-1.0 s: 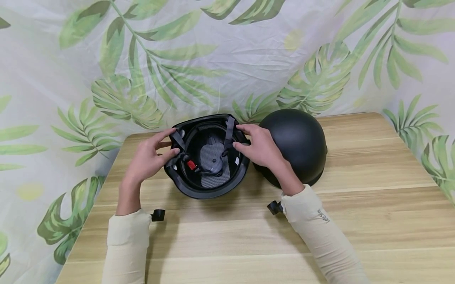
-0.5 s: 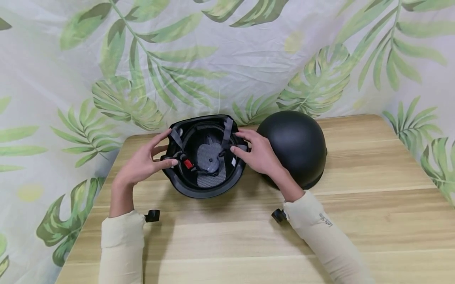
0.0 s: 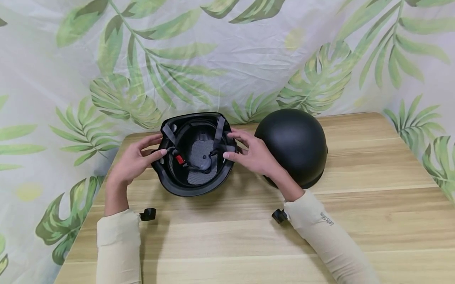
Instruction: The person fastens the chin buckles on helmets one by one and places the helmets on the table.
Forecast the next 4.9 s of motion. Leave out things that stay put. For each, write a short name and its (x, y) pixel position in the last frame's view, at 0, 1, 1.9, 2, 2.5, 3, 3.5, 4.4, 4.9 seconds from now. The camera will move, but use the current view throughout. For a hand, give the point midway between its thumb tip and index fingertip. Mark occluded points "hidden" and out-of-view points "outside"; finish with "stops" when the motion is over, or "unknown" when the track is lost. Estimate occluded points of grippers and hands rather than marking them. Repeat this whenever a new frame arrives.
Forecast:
left hand: (158, 142) (149, 142) (148, 136) (147, 135) (151, 135) (157, 136) (162, 138) stops
right hand: (218, 145) (219, 148) (218, 154) (217, 154) (217, 158) (218, 163) (217, 168) (202, 149) (181, 141)

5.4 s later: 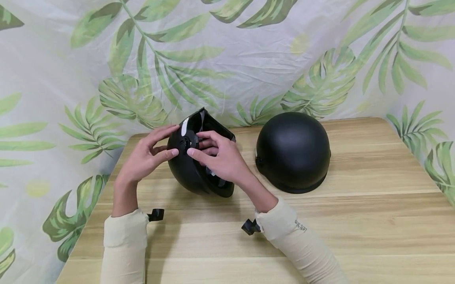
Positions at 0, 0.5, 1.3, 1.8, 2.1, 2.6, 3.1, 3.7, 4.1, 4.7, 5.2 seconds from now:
black helmet with red buckle: (200, 154) (201, 152) (195, 147) (197, 147) (198, 145) (197, 145) (199, 146) (203, 145) stops
left hand: (171, 139) (172, 138) (166, 132) (169, 130) (168, 129) (165, 128) (167, 127) (169, 131) (170, 129) (171, 134) (172, 133)
right hand: (185, 143) (189, 140) (200, 130) (206, 132) (210, 130) (213, 129) (217, 125) (223, 124) (225, 127) (223, 128) (221, 129)

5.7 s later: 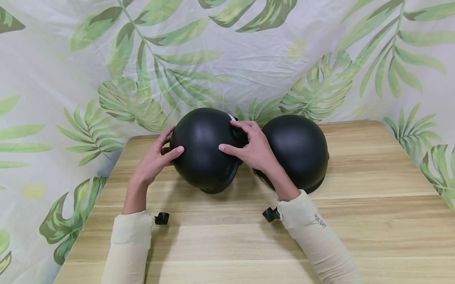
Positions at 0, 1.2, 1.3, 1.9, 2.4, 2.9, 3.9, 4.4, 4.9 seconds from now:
black helmet with red buckle: (205, 150) (197, 155) (198, 156) (202, 156) (208, 155) (210, 159) stops
left hand: (172, 137) (167, 139) (168, 139) (169, 141) (175, 141) (181, 144) (176, 139) (184, 134) (208, 132)
right hand: (218, 134) (210, 143) (210, 143) (215, 144) (219, 142) (218, 144) (217, 144) (236, 136) (265, 132)

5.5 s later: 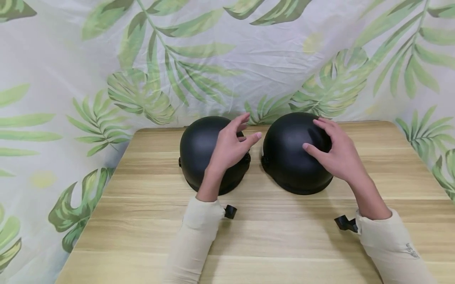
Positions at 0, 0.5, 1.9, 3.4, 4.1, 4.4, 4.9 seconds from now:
left hand: (247, 124) (258, 125) (267, 137) (267, 132) (265, 129) (265, 130) (263, 126)
right hand: (299, 133) (310, 137) (312, 136) (314, 134) (318, 132) stops

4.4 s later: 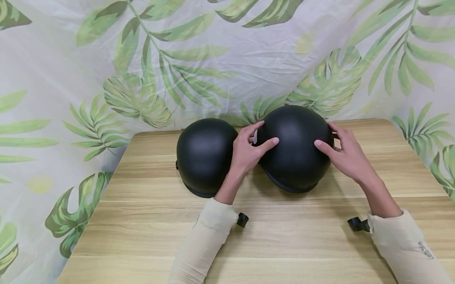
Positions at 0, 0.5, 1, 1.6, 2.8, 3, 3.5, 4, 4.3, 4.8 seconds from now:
left hand: (261, 131) (258, 127) (260, 127) (259, 124) (264, 121) (267, 121) (269, 123) (281, 131) (273, 128) (266, 128)
right hand: (312, 132) (314, 131) (319, 128) (317, 129) (313, 130) (314, 129) (316, 128) (313, 129) (315, 128) (323, 127)

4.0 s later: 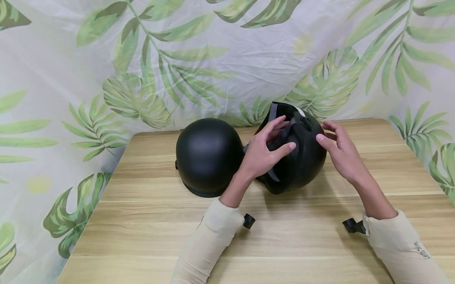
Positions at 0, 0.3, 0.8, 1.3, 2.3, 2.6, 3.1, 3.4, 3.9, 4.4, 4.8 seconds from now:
black helmet with gray straps: (291, 148) (297, 155) (299, 150) (302, 146) (311, 148) (313, 148) (318, 148) (317, 147) stops
left hand: (280, 130) (272, 127) (265, 127) (261, 129) (263, 130) (267, 134) (271, 142) (268, 140) stops
right hand: (312, 128) (313, 127) (321, 126) (327, 131) (337, 137) (339, 138) (341, 136) (340, 135) (341, 135) (320, 131) (282, 133)

